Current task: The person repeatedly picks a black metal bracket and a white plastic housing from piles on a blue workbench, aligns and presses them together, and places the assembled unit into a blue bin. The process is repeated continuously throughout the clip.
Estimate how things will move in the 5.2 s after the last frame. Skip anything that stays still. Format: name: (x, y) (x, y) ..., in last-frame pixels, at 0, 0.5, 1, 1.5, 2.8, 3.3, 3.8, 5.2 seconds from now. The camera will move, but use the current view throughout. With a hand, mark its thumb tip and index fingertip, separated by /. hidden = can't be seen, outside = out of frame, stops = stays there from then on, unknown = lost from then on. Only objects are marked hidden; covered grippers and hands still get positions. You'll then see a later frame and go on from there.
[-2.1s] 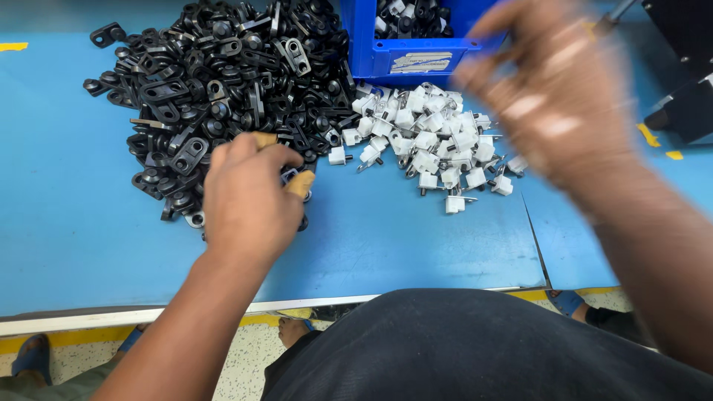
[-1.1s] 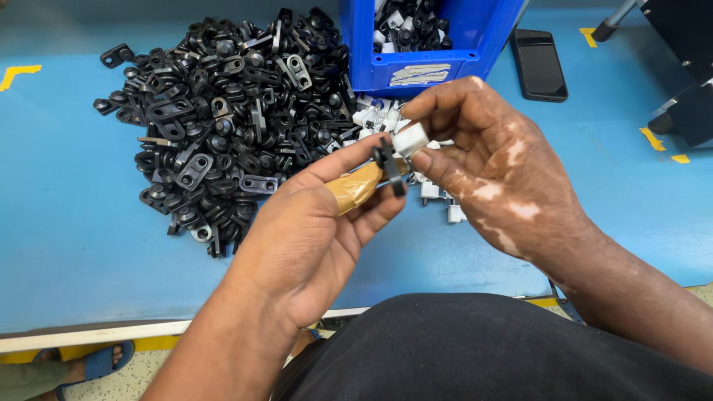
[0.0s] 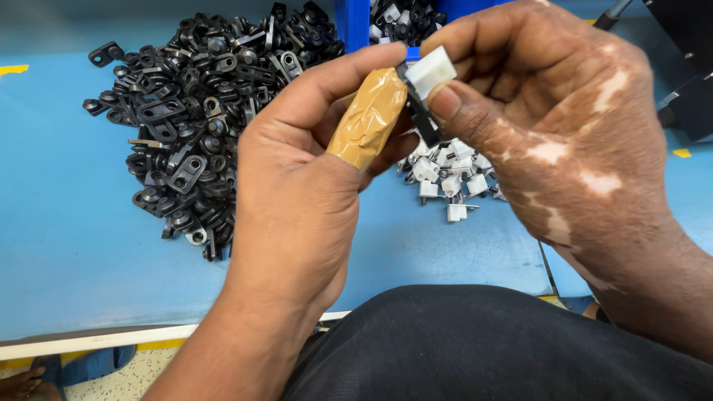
black metal bracket: (419, 109) (417, 118) (433, 105) (479, 44) (425, 72) (426, 89) (426, 105) hidden
white plastic housing: (430, 72) (437, 72) (476, 75) (510, 44) (457, 100) (426, 142) (434, 130) hidden
left hand: (385, 111)/(389, 69) (404, 99)/(400, 39) (422, 76)/(418, 56) (411, 130)/(409, 79) (394, 105)/(390, 30) (400, 119)/(398, 61) (375, 134)/(379, 56) (265, 245)/(214, 202)
right hand: (431, 95)/(435, 54) (438, 104)/(448, 59) (457, 109)/(500, 65) (469, 92)/(511, 33) (434, 134)/(466, 73) (387, 181)/(448, 102) (402, 186)/(461, 114) (414, 88)/(428, 33)

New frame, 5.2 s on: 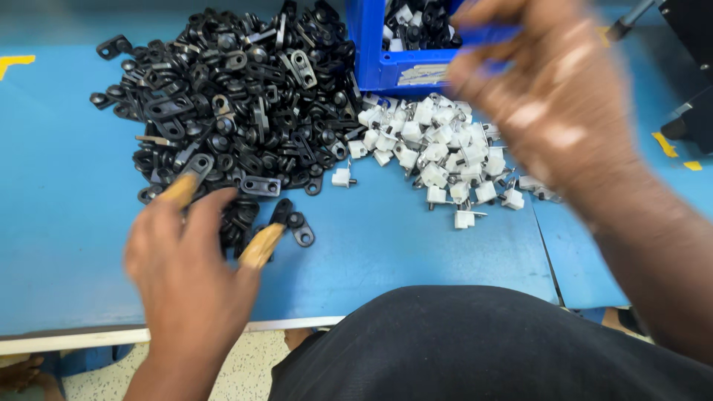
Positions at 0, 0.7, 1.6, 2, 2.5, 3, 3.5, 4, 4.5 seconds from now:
pile of black metal brackets: (232, 111) (212, 105) (238, 83) (227, 80) (218, 95) (229, 97) (232, 108) (228, 102) (239, 101)
pile of white plastic housings: (437, 150) (437, 150) (461, 146) (440, 162) (428, 166) (436, 173) (435, 169) (434, 171) (440, 176)
left hand: (280, 241)/(232, 198) (320, 200)/(274, 142) (351, 183)/(341, 158) (349, 173)/(335, 140) (330, 142)/(338, 117) (351, 150)/(353, 132) (293, 79)/(289, 51) (354, 150)/(337, 130) (366, 169)/(364, 157)
right hand: (439, 92)/(455, 39) (347, 216)/(352, 204) (358, 128)/(364, 107) (364, 132)/(375, 113) (387, 139)/(378, 128) (389, 138)/(386, 125) (377, 142)/(374, 133) (372, 150)/(368, 131) (364, 119)/(352, 104)

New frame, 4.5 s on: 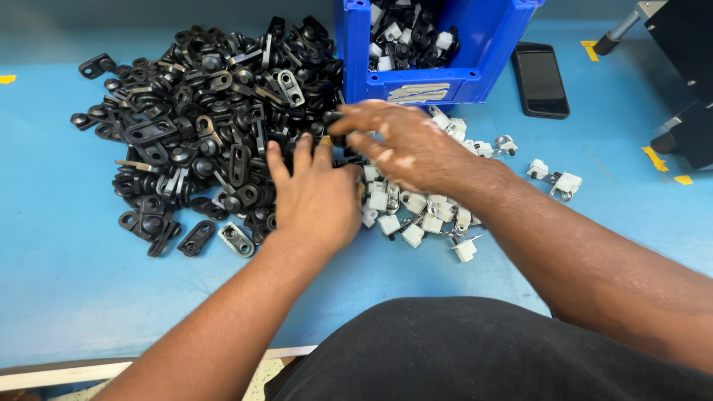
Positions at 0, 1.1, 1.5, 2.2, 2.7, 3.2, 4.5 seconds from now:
pile of white plastic housings: (423, 195) (427, 201) (426, 180) (420, 188) (418, 192) (418, 194) (390, 187)
left hand: (351, 190)/(348, 177) (358, 198)/(359, 185) (345, 169)/(356, 154) (292, 157)/(295, 130) (296, 195)/(288, 158) (299, 206)/(279, 163) (272, 167)/(273, 138)
right hand: (345, 142)/(333, 127) (362, 162)/(367, 141) (419, 130)/(433, 106) (493, 142)/(503, 128) (477, 145)/(488, 139) (487, 136)/(498, 119) (372, 190)/(380, 158)

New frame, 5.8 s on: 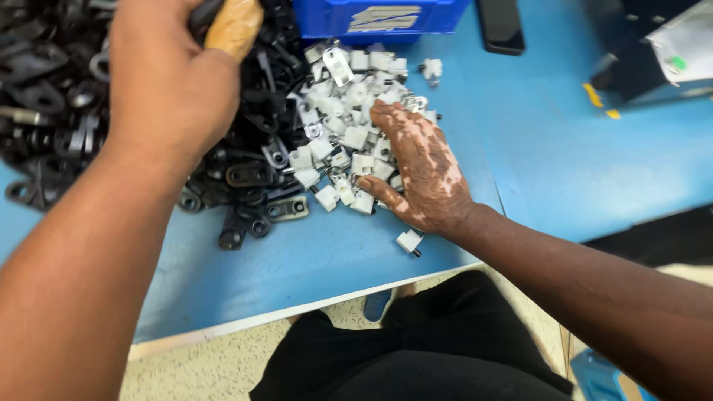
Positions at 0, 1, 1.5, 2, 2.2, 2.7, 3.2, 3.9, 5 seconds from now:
black metal bracket: (205, 16) (330, 97) (375, 69) (452, 50) (446, 36) (458, 23) outside outside (467, 24)
white plastic housing: hidden (384, 80) (415, 48) (466, 3) outside outside outside outside (460, 59)
pile of black metal brackets: (167, 100) (143, 54) stops
pile of white plastic housings: (356, 128) (380, 115) stops
left hand: (219, 46)/(235, 2) (296, 94)/(315, 74) (359, 63)/(391, 67) (425, 47)/outside (415, 40)/outside outside outside outside (414, 50)/(409, 0)
right hand: (362, 182)/(375, 115) (378, 100)/(378, 76) (421, 65)/(420, 29) (459, 17)/outside (466, 31)/outside (481, 7)/outside outside outside (420, 110)/(485, 46)

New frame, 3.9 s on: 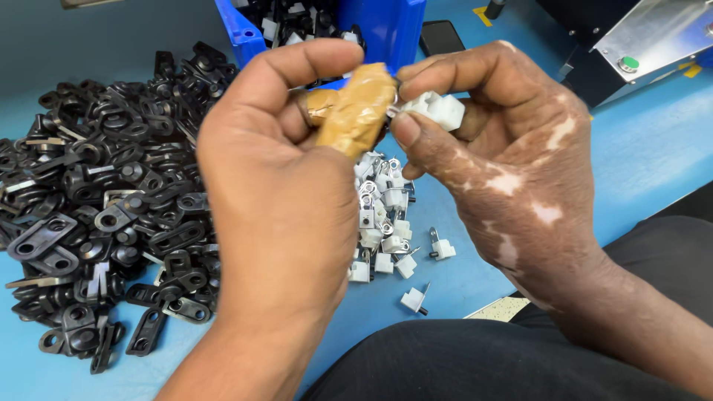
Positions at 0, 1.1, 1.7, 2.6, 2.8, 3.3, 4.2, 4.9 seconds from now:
black metal bracket: (396, 91) (399, 149) hidden hidden hidden hidden hidden hidden
white plastic housing: (435, 111) (401, 177) hidden hidden hidden hidden hidden hidden
black metal bracket: hidden hidden hidden (341, 197) (336, 187) (364, 192) (351, 156) (365, 93)
white plastic housing: hidden hidden hidden (346, 168) (354, 166) (362, 146) (389, 123) (418, 105)
left hand: (371, 90)/(357, 35) (360, 169)/(345, 129) (226, 184)/(229, 169) (311, 198)/(324, 167) (304, 192)/(325, 187) (336, 198)/(335, 146) (333, 131)/(334, 113) (338, 126)/(318, 90)
right hand: (394, 108)/(407, 72) (376, 231)/(421, 159) (349, 206)/(344, 170) (353, 190)/(368, 161) (365, 188)/(360, 154) (367, 176)/(367, 151) (379, 157)/(418, 112) (384, 134)/(395, 99)

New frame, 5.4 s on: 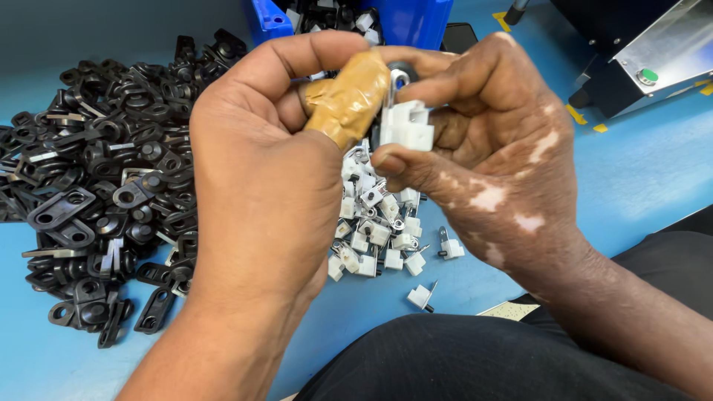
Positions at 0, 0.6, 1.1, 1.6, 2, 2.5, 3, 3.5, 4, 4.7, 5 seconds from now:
black metal bracket: (392, 89) (397, 99) (401, 67) hidden hidden hidden hidden hidden hidden hidden hidden
white plastic housing: (407, 126) (400, 124) (381, 62) hidden hidden hidden hidden hidden hidden hidden hidden
black metal bracket: hidden hidden (308, 169) (304, 163) (340, 151) (336, 151) (348, 107) (383, 129) (368, 144) (418, 105) (381, 80)
white plastic housing: hidden hidden hidden (382, 180) (377, 127) (367, 133) (373, 89) (388, 69) (387, 88) (432, 81) (442, 65)
left hand: (373, 62)/(369, 26) (338, 104)/(372, 91) (284, 190)/(281, 165) (295, 195)/(304, 153) (322, 166)/(325, 148) (320, 121)/(350, 133) (354, 126)/(341, 82) (362, 110)/(350, 65) (349, 86)/(354, 57) (358, 95)/(342, 78) (349, 66)/(341, 49)
right hand: (394, 145)/(430, 90) (395, 156)/(441, 96) (413, 123)/(419, 85) (377, 194)/(385, 180) (388, 139)/(395, 122) (381, 148)/(373, 112) (372, 107)/(370, 84) (378, 82)/(375, 62) (375, 127)/(400, 58) (387, 114)/(414, 47) (403, 105)/(416, 67)

